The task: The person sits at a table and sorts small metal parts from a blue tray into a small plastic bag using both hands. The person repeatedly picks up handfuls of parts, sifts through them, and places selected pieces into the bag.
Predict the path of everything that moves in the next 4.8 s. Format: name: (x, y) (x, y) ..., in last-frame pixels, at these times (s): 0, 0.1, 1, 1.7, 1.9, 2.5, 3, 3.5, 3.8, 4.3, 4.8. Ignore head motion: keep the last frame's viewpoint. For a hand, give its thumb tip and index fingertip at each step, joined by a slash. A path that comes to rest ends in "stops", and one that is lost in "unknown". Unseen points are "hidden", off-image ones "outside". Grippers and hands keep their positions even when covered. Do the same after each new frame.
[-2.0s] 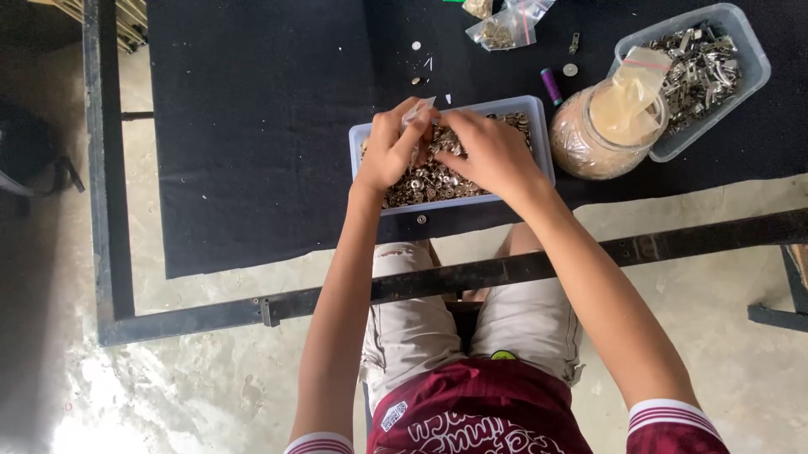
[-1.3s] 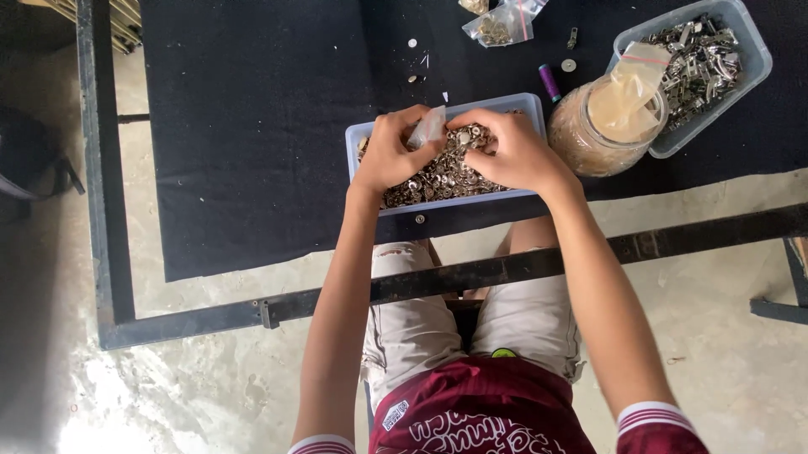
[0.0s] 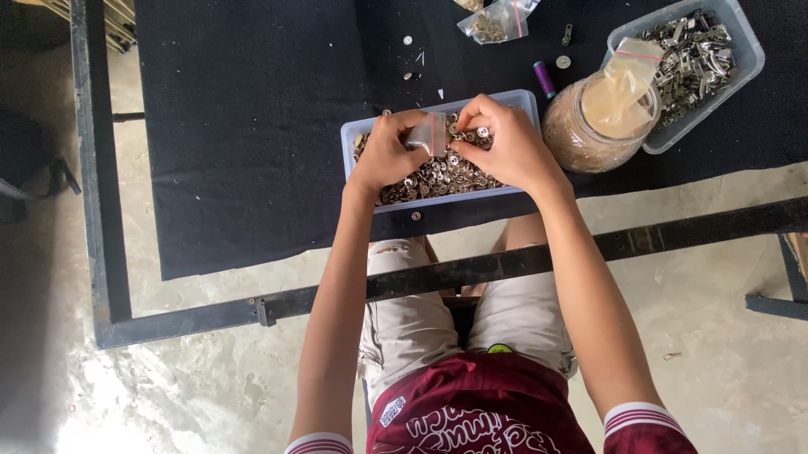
left hand: (437, 150)/(446, 136) (435, 147)/(444, 136) (449, 139)/(446, 135) (442, 140)/(447, 138) (441, 140)/(446, 140) (437, 140)/(436, 150) (446, 136)/(445, 148) (448, 136)/(439, 146) (452, 136)/(442, 142) (456, 148)/(450, 116) (457, 150)/(454, 128)
right hand: (451, 145)/(458, 125) (450, 148)/(457, 123) (455, 140)/(454, 130) (446, 140)/(441, 122) (446, 141)/(441, 124) (448, 143)/(445, 123) (465, 127)/(458, 113) (449, 133)/(447, 121) (453, 131)/(454, 123) (455, 125)/(451, 118) (447, 139)/(440, 133)

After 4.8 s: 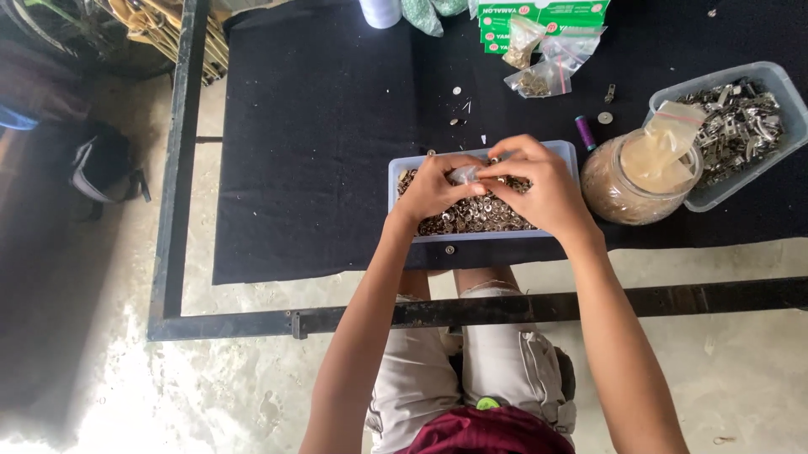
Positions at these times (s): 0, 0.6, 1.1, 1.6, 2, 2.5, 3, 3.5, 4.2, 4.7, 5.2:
small clear zip bag: (465, 175) (470, 172) (478, 167) (490, 157) (432, 151) (429, 171) (441, 172) (430, 161) (441, 179) (456, 184) (445, 176)
left hand: (494, 192)/(492, 172) (490, 184)/(487, 161) (483, 187)/(488, 146) (486, 179)/(485, 158) (437, 157)/(450, 140) (422, 184)/(427, 173) (438, 184)/(449, 172) (428, 174)/(445, 178) (424, 176)/(441, 194) (459, 193)/(459, 180) (431, 178)/(447, 173)
right hand: (485, 181)/(479, 175) (488, 170)/(477, 167) (496, 167)/(491, 164) (505, 153)/(503, 155) (488, 166)/(488, 166) (468, 232)/(471, 169) (474, 191)/(470, 175) (464, 210)/(469, 173) (468, 196)/(465, 184) (471, 195)/(474, 185) (483, 187)/(472, 176)

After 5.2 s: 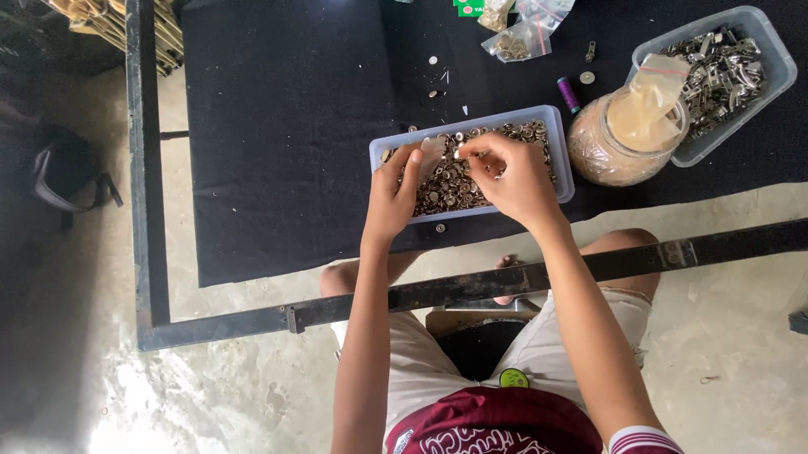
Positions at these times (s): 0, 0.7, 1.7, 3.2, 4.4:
small clear zip bag: (431, 153) (434, 146) (450, 157) (427, 137) (428, 139)
left hand: (416, 156)/(432, 149) (431, 153)/(432, 136) (451, 166)/(451, 153) (419, 155)/(426, 155) (421, 155)/(435, 150)
right hand: (471, 160)/(459, 150) (455, 172)/(451, 162) (466, 155)/(462, 146) (450, 178)/(449, 151) (459, 170)/(451, 156)

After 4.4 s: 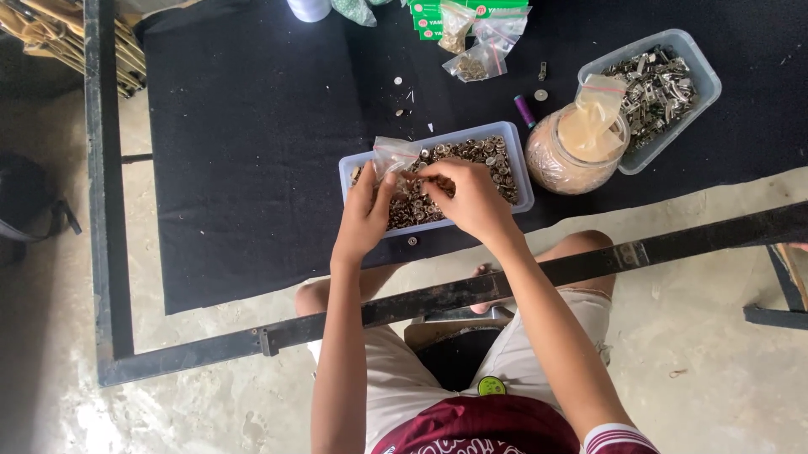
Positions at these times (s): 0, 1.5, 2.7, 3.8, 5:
small clear zip bag: (394, 156) (393, 159) (411, 183) (391, 160) (414, 199)
left hand: (388, 172)/(401, 166) (406, 176)/(394, 167) (425, 199)/(417, 177) (402, 185)/(381, 181) (416, 202)/(429, 185)
right hand: (425, 185)/(417, 172) (442, 166)/(435, 157) (430, 180)/(429, 171) (440, 178)/(447, 159) (446, 174)/(440, 174)

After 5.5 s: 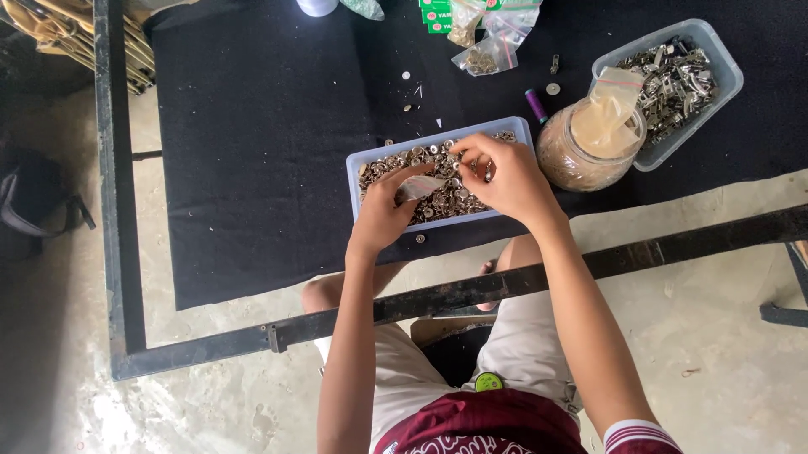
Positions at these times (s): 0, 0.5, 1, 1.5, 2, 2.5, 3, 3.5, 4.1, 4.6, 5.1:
small clear zip bag: (420, 188) (422, 199) (414, 194) (420, 202) (418, 205) (418, 210) (420, 209) (416, 199) (416, 202) (413, 196) (398, 184)
left hand: (413, 198)/(434, 168) (436, 207)/(444, 173) (417, 193)/(432, 178) (426, 206)/(440, 180) (431, 199)/(441, 184) (432, 205)/(445, 194) (434, 208)/(444, 197) (428, 199)/(439, 187) (435, 204)/(440, 196) (429, 203)/(436, 190) (424, 184)/(412, 153)
right hand: (466, 170)/(453, 150) (460, 175)/(458, 177) (457, 188)/(451, 187) (454, 192)/(445, 189) (450, 183)/(446, 180) (447, 197)/(444, 191) (462, 185)/(451, 185) (447, 201)/(445, 194) (447, 205)/(447, 195) (449, 197)/(448, 191) (450, 177)/(447, 175)

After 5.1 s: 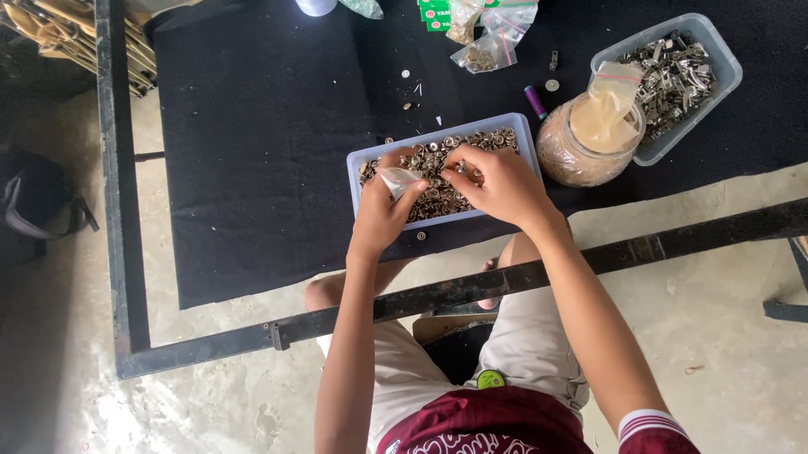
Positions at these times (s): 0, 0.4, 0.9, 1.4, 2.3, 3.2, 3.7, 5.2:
small clear zip bag: (398, 180) (397, 173) (412, 175) (415, 183) (419, 176) (418, 178) (415, 169) (421, 139)
left hand: (424, 180)/(411, 149) (410, 173)/(411, 168) (430, 182)/(417, 153) (430, 190)/(425, 155) (434, 197)/(422, 155) (436, 192)/(422, 155) (428, 187)/(409, 158) (436, 140)/(414, 154)
right hand: (450, 173)/(447, 171) (437, 171)/(435, 168) (439, 172)/(439, 167) (434, 189)/(429, 185) (435, 186)/(435, 181) (432, 181)/(425, 173) (435, 180)/(431, 160) (439, 159)/(448, 149)

